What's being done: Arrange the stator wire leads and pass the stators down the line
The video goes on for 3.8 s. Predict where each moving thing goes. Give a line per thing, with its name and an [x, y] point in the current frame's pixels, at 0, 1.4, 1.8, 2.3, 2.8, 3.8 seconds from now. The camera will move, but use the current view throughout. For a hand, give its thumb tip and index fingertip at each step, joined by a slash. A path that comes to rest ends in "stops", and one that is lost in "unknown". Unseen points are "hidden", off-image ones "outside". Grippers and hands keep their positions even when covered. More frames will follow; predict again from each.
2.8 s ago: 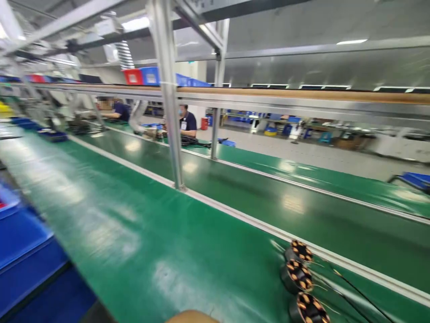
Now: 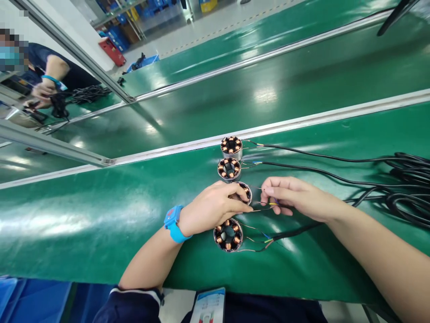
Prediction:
copper-wound stator with black cable: [240, 195] [234, 200] [234, 200] [237, 195] [239, 196] [233, 202]
left hand: [241, 206]/[251, 212] [232, 178]/[239, 175] [231, 178]/[239, 185] [268, 225]/[268, 214] [269, 211]/[265, 211] [254, 189]/[252, 183]
right hand: [262, 191]/[266, 200] [245, 173]/[251, 172] [246, 165]/[251, 169] [276, 213]/[286, 222] [277, 214]/[294, 222] [286, 184]/[281, 190]

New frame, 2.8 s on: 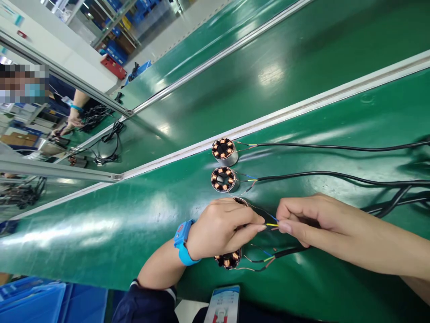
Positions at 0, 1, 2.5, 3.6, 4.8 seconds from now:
copper-wound stator with black cable: [228, 258] [228, 258] [228, 258] [228, 258] [231, 248]
copper-wound stator with black cable: [235, 208] [226, 218] stops
left hand: [267, 228]/[262, 227] [245, 204]/[245, 195] [232, 158]/[235, 155] [191, 144]/[195, 137] [233, 277]/[225, 253]
right hand: [276, 231]/[300, 237] [285, 194]/[282, 198] [241, 134]/[249, 146] [265, 130]/[266, 130] [299, 199]/[285, 166]

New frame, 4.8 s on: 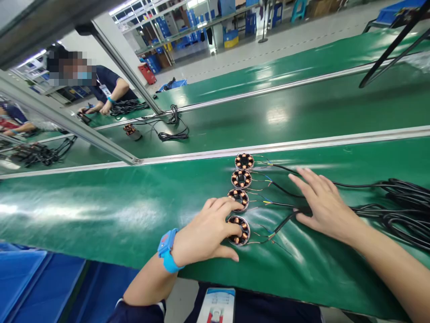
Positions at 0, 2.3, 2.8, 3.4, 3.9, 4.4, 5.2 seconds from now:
copper-wound stator with black cable: [239, 231] [257, 196] [259, 196] [262, 196] [260, 195] [261, 202] [262, 197]
copper-wound stator with black cable: [237, 200] [264, 185] [272, 186] [284, 187] [281, 189] [285, 191] [285, 190]
copper-wound stator with black cable: [241, 179] [262, 169] [278, 171] [303, 175] [299, 179] [304, 179] [303, 180]
copper-wound stator with black cable: [244, 162] [276, 157] [325, 165] [342, 163] [335, 177] [345, 180] [345, 180]
left hand: [238, 253]/[236, 232] [274, 213]/[275, 176] [326, 165]/[335, 171] [319, 167]/[328, 165] [341, 182]/[327, 175] [316, 209]/[321, 173] [317, 208]/[327, 175]
right hand: [295, 206]/[289, 176] outside unknown

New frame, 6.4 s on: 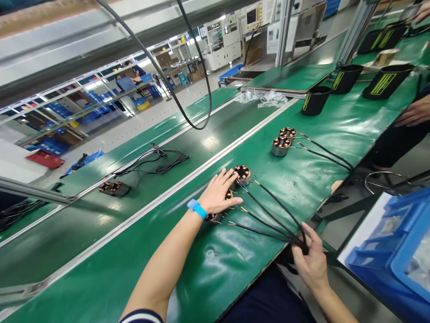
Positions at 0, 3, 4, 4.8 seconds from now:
copper-wound stator with black cable: hidden [132, 264] [122, 300] [132, 308]
copper-wound stator with black cable: hidden [126, 244] [121, 277] [128, 287]
left hand: [243, 200]/[237, 173] [119, 262]/[108, 224] [114, 304]/[88, 267] [105, 319]/[81, 280]

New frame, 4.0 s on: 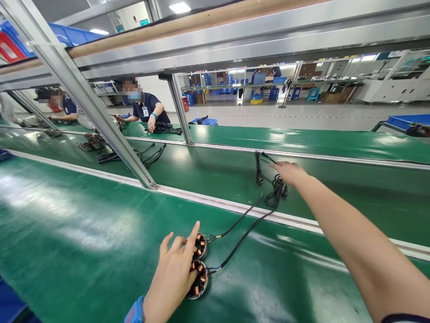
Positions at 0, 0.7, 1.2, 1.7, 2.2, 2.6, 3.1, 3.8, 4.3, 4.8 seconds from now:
copper-wound stator with black cable: [196, 280] [188, 285] [184, 269] [278, 285] [297, 295] [303, 299] [303, 295] [308, 299] [306, 296] [306, 296]
copper-wound stator with black cable: [198, 246] [189, 251] [193, 239] [284, 254] [304, 262] [301, 263] [301, 263] [301, 263] [308, 264] [306, 264]
left hand: [184, 264]/[197, 223] [173, 267]/[187, 225] [176, 247]/[197, 218] [274, 262]/[310, 243] [291, 273]/[324, 256] outside/[313, 312] outside/[317, 322] [346, 312]/[328, 308] [342, 297]/[335, 287] [308, 274]/[327, 289]

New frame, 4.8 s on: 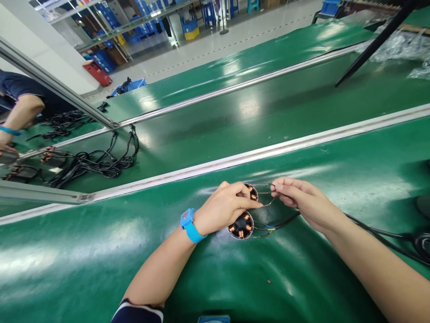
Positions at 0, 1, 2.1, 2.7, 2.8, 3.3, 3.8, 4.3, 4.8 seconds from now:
copper-wound stator with black cable: [248, 195] [245, 196] [245, 196] [247, 195] [244, 196] [237, 197] stops
left hand: [247, 203]/[262, 207] [252, 235]/[243, 228] [247, 247]/[257, 222] [250, 207]/[250, 202] [248, 207]/[245, 202] [220, 192]/[217, 192] [221, 223]/[219, 220] [233, 195]/[230, 188] [238, 206]/[234, 197]
right hand: [274, 186]/[272, 192] [269, 223]/[265, 231] [275, 215]/[263, 214] [285, 200]/[278, 195] [283, 199]/[276, 197] [281, 225]/[275, 216] [289, 216]/[284, 213] stops

